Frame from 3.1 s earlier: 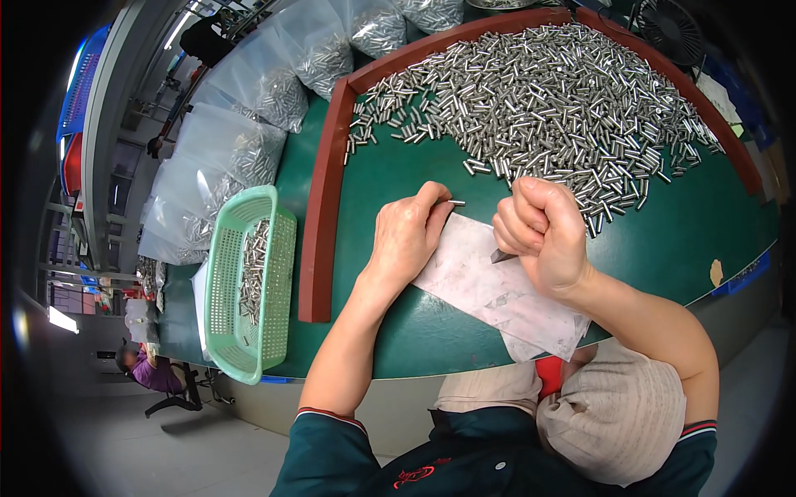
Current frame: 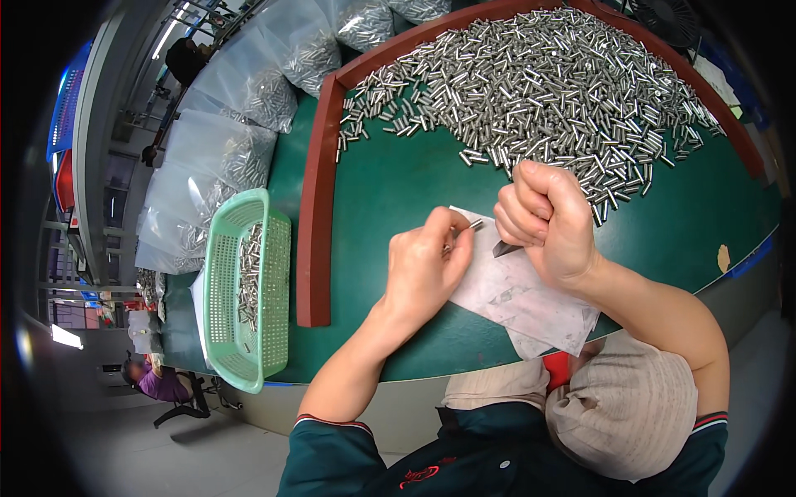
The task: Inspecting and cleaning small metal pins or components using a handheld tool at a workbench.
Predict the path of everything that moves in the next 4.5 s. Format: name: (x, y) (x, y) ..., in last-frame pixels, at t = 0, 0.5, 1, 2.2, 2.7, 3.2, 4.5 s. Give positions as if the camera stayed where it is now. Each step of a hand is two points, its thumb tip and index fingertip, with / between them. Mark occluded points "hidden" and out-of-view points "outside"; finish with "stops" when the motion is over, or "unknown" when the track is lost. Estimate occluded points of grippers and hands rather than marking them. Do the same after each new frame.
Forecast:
small steel pin: hidden (459, 205) (433, 191) hidden (483, 248) (468, 226) hidden
handful of steel pins: (446, 248) (441, 224) hidden hidden (458, 265) (421, 244) hidden
left hand: (462, 231)/(455, 231) (452, 208)/(445, 209) (420, 198)/(428, 207) unknown
right hand: (523, 162)/(550, 213) (523, 158)/(548, 210) (522, 163)/(549, 214) (535, 164)/(556, 218) (511, 198)/(528, 244) (515, 182)/(541, 228) unknown

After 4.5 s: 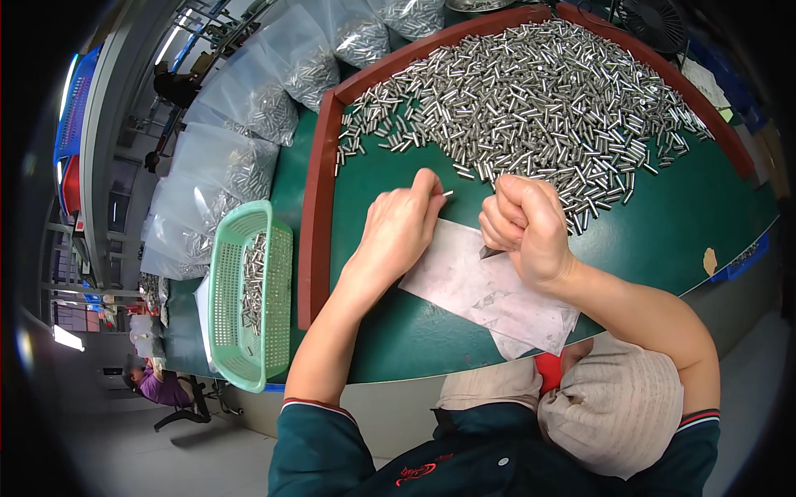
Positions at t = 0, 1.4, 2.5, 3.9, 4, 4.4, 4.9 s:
small steel pin: (445, 195) (470, 256) (444, 233) hidden hidden hidden hidden
left hand: (438, 202)/(431, 197) (459, 259)/(449, 259) (432, 232)/(438, 230) (464, 260)/(454, 258) (464, 265)/(454, 264) stops

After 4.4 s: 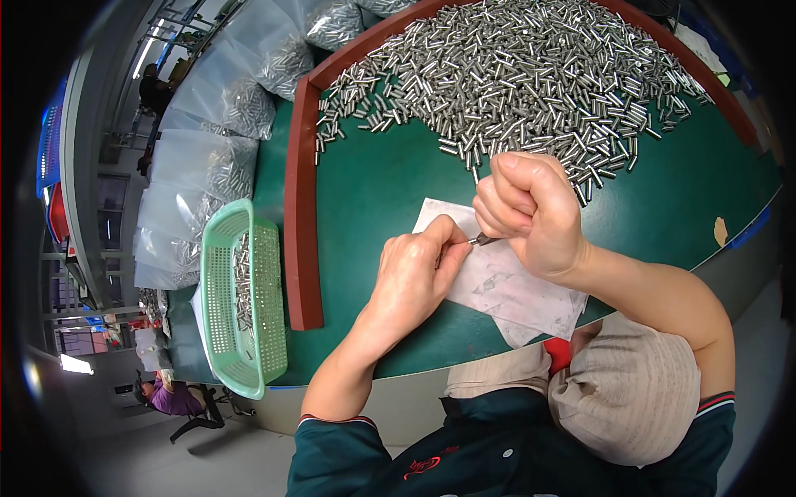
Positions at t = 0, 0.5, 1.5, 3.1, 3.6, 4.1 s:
small steel pin: (471, 241) (474, 241) (440, 215) hidden hidden hidden
left hand: (461, 247)/(449, 247) (463, 247)/(451, 249) (428, 205)/(442, 206) (457, 238)/(449, 240) (457, 239)/(449, 242) (455, 233)/(445, 235)

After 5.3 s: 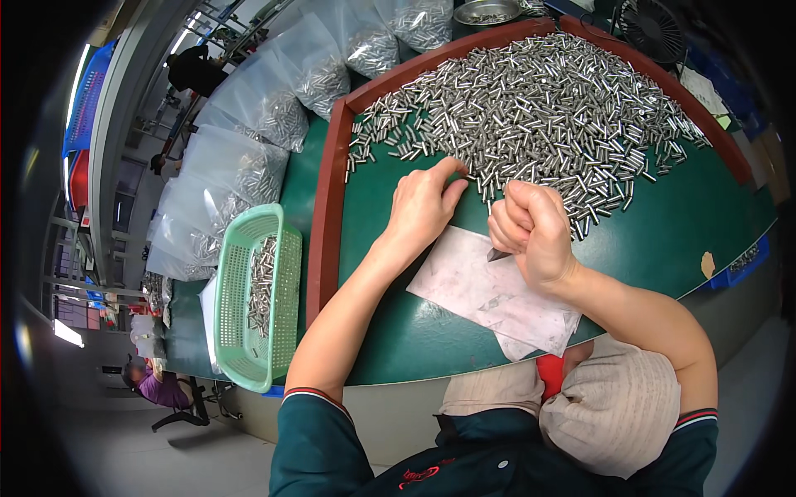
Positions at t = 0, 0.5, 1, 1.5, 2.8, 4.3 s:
small steel pin: (468, 176) (480, 255) (479, 255) (479, 255) hidden hidden
small steel pin: hidden hidden hidden hidden (468, 186) (464, 224)
left hand: (458, 183)/(454, 176) (470, 260)/(462, 258) (468, 261)/(461, 259) (471, 260)/(461, 259) (428, 195)/(442, 205) (456, 225)/(464, 225)

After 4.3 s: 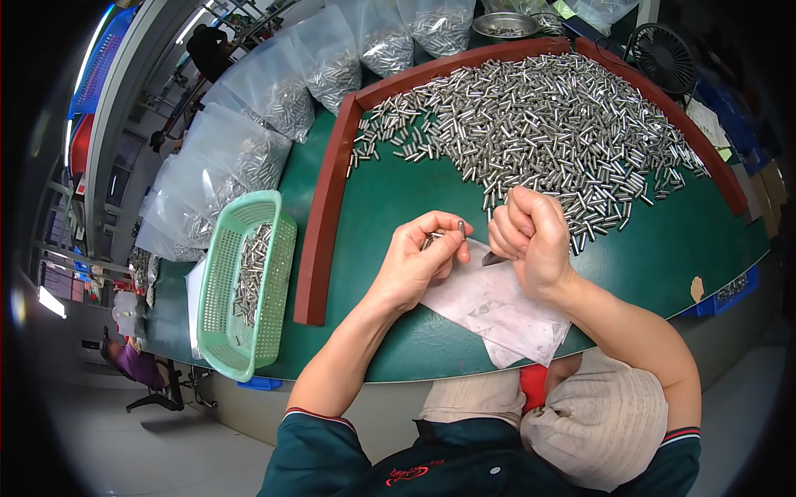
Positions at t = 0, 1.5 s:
left hand: (454, 231)/(462, 231) (205, 261)/(204, 261)

